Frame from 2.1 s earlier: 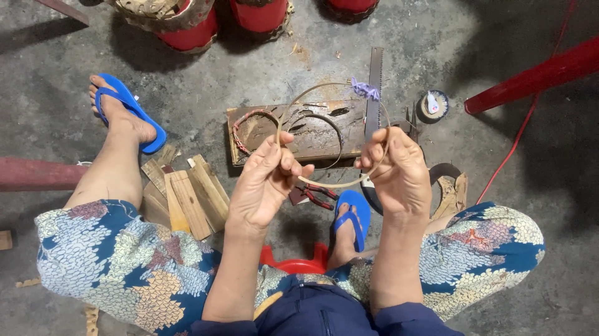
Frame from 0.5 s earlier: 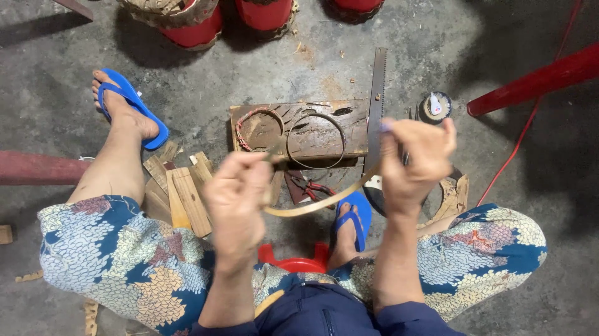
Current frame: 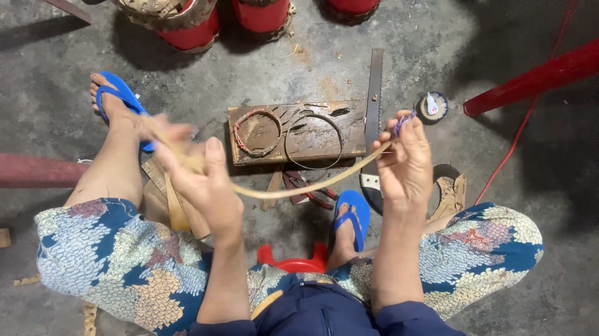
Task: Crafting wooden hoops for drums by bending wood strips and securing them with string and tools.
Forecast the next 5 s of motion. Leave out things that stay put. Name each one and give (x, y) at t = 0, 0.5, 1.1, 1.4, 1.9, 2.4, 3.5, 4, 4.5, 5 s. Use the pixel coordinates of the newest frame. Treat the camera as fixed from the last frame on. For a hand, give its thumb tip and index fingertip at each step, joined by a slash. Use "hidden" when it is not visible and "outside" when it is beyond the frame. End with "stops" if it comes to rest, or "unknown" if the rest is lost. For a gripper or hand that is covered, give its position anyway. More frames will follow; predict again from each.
thin bamboo strip with green outer face: (276, 194) (284, 164) (283, 175) (250, 162) (172, 112) (185, 121) stops
piece of purple string: (402, 124) (365, 124) (384, 132) (440, 129) hidden hidden hidden hidden hidden hidden
pale bamboo hoop with purple binding: (314, 142) (314, 142) (314, 142) (314, 142) (314, 142) (321, 113) (318, 107) (292, 152) (297, 150) (277, 137)
left hand: (207, 138)/(156, 123) (324, 156)/(325, 166) (327, 166)/(321, 177) (281, 159)/(284, 172) (217, 114)/(229, 110) (256, 124)/(260, 114) (181, 126)/(183, 113) (285, 158)/(290, 150) (308, 172)/(307, 138) (306, 176)/(303, 168)
right hand: (407, 123)/(403, 116) (355, 130)/(350, 117) (399, 114)/(394, 111) (447, 117)/(441, 119) (364, 137)/(384, 128) (350, 122)/(354, 121) (369, 122)/(354, 123) (332, 165)/(325, 166) (335, 176)/(335, 177) (326, 169)/(331, 158)

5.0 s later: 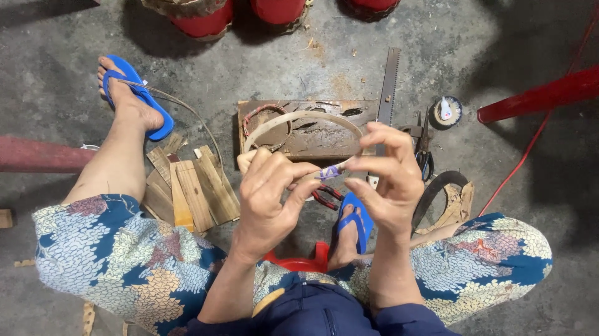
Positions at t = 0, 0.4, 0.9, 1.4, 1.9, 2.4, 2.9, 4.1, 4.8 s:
pale bamboo hoop with purple binding: (304, 147) (294, 152) (310, 164) (306, 143) (274, 128) (254, 122) (271, 128) hidden outside
large black scissors: (424, 151) (424, 151) (424, 151) (424, 151) (424, 151) (424, 151) (422, 155) (310, 226) (294, 229)
left hand: (321, 181)/(319, 173) (320, 181)/(318, 170) (326, 180)/(326, 167) (319, 167)/(321, 164) (234, 146)/(235, 120) (221, 151)/(216, 121) (266, 161)/(264, 137) (245, 170)/(250, 137) (246, 169)/(247, 137)
right hand: (343, 175)/(349, 164) (330, 173)/(330, 174) (350, 178)/(346, 178) (393, 141)/(368, 153) (461, 181)/(460, 183) (413, 177)/(410, 175) (417, 176)/(426, 174) (355, 261)/(299, 271) (339, 247)/(296, 279)

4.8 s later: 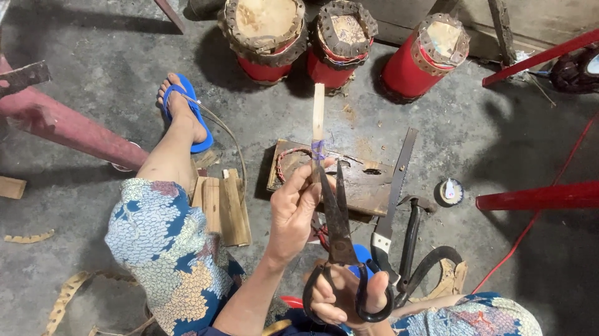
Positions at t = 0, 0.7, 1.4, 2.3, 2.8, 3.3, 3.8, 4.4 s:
pale bamboo hoop with purple binding: (318, 133) (323, 133) (337, 136) (326, 137) (335, 139) (321, 134) (359, 152) (346, 150)
large black scissors: (342, 250) (348, 252) (348, 252) (353, 255) (351, 256) (357, 258) (384, 245) (394, 254)
left hand: (322, 187)/(328, 162) (326, 189)/(333, 164) (338, 194)/(349, 172) (340, 197)/(341, 171) (349, 200)/(347, 176) (332, 196)/(338, 182) (345, 204)/(357, 186) (350, 196)/(357, 174)
right hand: (383, 274)/(332, 299) (390, 279)/(338, 301) (382, 285)/(327, 289) (394, 277)/(339, 299) (389, 287)/(330, 295) (393, 285)/(350, 299) (401, 282)/(362, 280) (414, 294)/(364, 281)

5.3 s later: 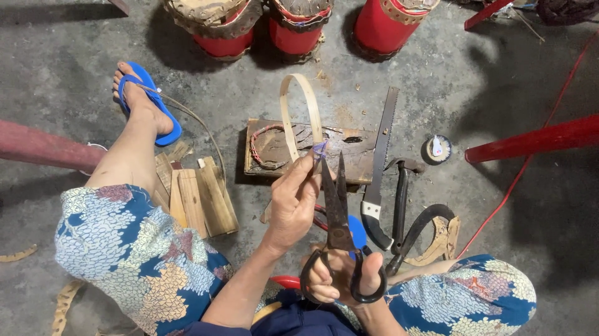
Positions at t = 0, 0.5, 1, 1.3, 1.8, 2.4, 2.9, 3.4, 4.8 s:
pale bamboo hoop with purple binding: (301, 123) (302, 122) (309, 122) (317, 126) (294, 121) (318, 120) (307, 116) (338, 141) (283, 130)
large black scissors: (339, 235) (338, 238) (343, 233) (336, 240) (334, 247) (342, 240) (348, 248) (420, 171) (409, 212)
left hand: (316, 176)/(325, 155) (321, 180)/(326, 159) (325, 179)/(325, 157) (329, 188)/(329, 163) (325, 185)/(318, 163) (325, 187)/(322, 165) (293, 177)/(315, 165) (314, 177)/(324, 144) (316, 170)/(326, 164)
right hand: (378, 256)/(329, 281) (378, 256)/(324, 282) (363, 261)/(326, 256) (376, 263)/(326, 286) (376, 253)/(329, 294) (373, 270)/(323, 256) (351, 278)/(340, 277) (404, 176)/(407, 191) (330, 165)/(335, 167)

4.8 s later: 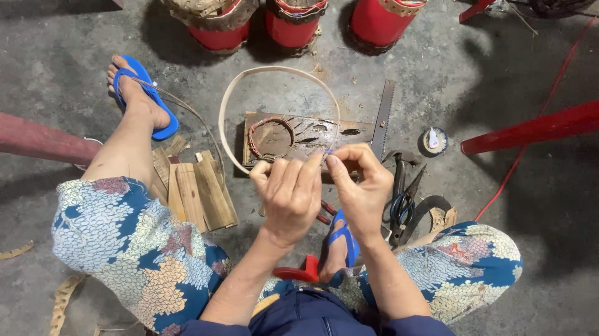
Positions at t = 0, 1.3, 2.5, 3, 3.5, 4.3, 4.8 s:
pale bamboo hoop with purple binding: (279, 121) (216, 118) (122, 157) (273, 155) (159, 139) (267, 151) (260, 150)
left hand: (312, 161)/(322, 155) (225, 131)/(247, 132) (82, 157)/(120, 171) (288, 177)/(302, 183) (198, 163)/(217, 160) (250, 149)/(254, 149) (279, 149)/(257, 111)
right hand: (327, 156)/(331, 159) (394, 134)/(390, 123) (362, 170)/(372, 163) (303, 155)/(291, 107) (424, 180)/(424, 178) (423, 302)/(422, 297) (421, 242)/(420, 236)

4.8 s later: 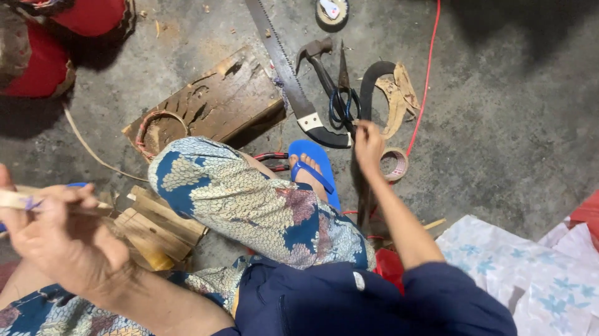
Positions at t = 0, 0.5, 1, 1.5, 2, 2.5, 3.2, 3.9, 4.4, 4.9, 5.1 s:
pale bamboo hoop with purple binding: (37, 203) (47, 156) (20, 170) outside outside (50, 163) (12, 185) (53, 170) (71, 165) (61, 184) (35, 201)
large black scissors: (344, 93) (352, 97) (362, 176) (290, 213) (193, 264) (197, 260) (195, 253) (198, 176) (297, 94) (307, 119) (140, 214)
left hand: (48, 190)/outside (115, 195)/(97, 155) (44, 245)/(54, 196) (39, 253)/(54, 212) (57, 251)/(58, 217) (98, 232)/(107, 210) (52, 259)/(86, 225) (75, 231)/(80, 193) (76, 208)/(71, 185) (69, 221)/(62, 208) (73, 225)/(62, 217)
right hand: (361, 130)/(358, 124) (345, 104)/(356, 100) (323, 214)/(331, 207) unknown

